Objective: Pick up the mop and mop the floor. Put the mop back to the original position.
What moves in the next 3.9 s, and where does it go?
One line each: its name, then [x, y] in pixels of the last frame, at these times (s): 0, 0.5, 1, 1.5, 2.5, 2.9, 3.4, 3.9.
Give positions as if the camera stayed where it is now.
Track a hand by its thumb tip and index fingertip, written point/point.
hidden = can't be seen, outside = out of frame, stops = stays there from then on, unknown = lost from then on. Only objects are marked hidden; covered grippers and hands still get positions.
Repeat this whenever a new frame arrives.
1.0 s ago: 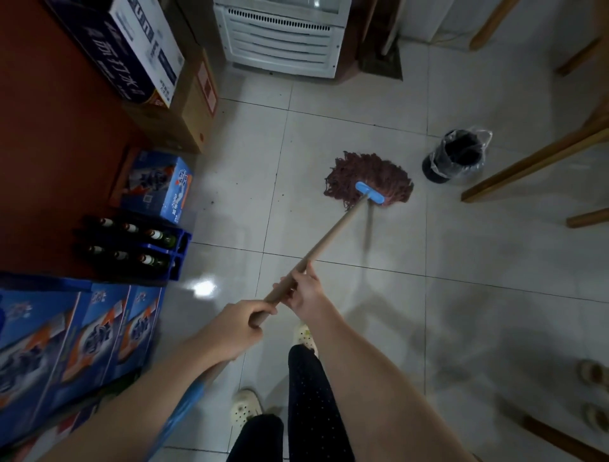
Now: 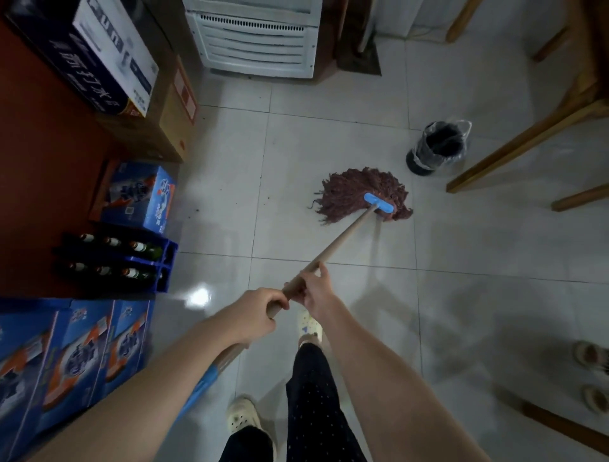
string mop with wooden handle and blue grip: [314, 264] [361, 198] [333, 240] [251, 331] [304, 151] [366, 69] outside outside
left hand: [270, 317]/[290, 305] [327, 226]/[344, 221] [287, 291]/[310, 279] [172, 428]/[198, 402] [284, 117]/[294, 95] outside outside outside
right hand: [300, 275]/[318, 263] [348, 210]/[360, 205] [318, 254]/[338, 241] [226, 351]/[245, 324] [306, 191]/[297, 165] [352, 131]/[353, 122] [361, 86]/[366, 71] outside

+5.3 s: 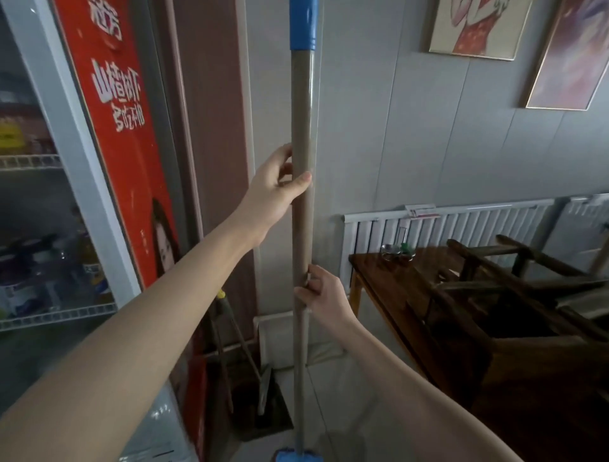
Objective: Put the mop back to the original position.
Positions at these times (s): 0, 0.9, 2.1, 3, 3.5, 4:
string mop with wooden handle and blue grip: [302, 257] [326, 216] [339, 225] [321, 241] [316, 249] [317, 249]
left hand: [314, 172]/[314, 151] [329, 173]/[325, 156] [342, 201]/[338, 192] [321, 225]/[316, 214] [312, 233]/[312, 225] [307, 236]/[306, 228]
right hand: [295, 291]/[293, 277] [325, 238]/[321, 228] [338, 249]/[338, 243] [320, 261]/[320, 260] [317, 258]/[316, 259] [323, 257]/[323, 258]

